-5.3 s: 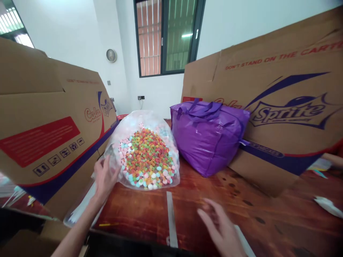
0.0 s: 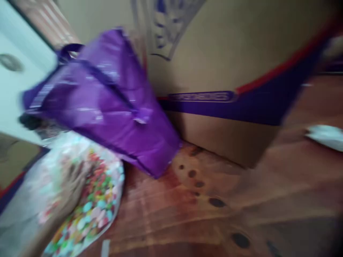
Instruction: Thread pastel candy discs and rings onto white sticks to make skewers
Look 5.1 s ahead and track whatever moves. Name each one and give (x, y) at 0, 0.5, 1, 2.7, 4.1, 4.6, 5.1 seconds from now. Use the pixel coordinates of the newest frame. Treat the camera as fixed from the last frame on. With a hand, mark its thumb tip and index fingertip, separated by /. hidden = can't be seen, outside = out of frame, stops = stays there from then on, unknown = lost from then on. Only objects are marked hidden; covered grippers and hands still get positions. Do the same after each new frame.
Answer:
clear bag of pastel candy discs and rings: hidden (90, 185) (98, 181) (102, 172) stops
phone in patterned case: hidden hidden (97, 183) hidden (77, 146) stops

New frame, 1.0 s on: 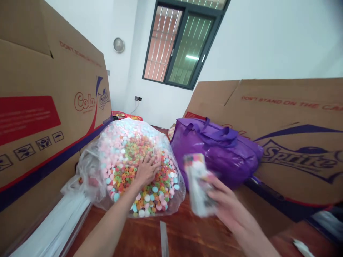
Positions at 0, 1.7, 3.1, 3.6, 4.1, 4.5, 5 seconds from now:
clear bag of pastel candy discs and rings: (137, 168) (144, 164) stops
phone in patterned case: (199, 185) hidden (150, 137) stops
left hand: (159, 168)/(161, 163) outside unknown
right hand: (190, 173)/(189, 165) outside unknown

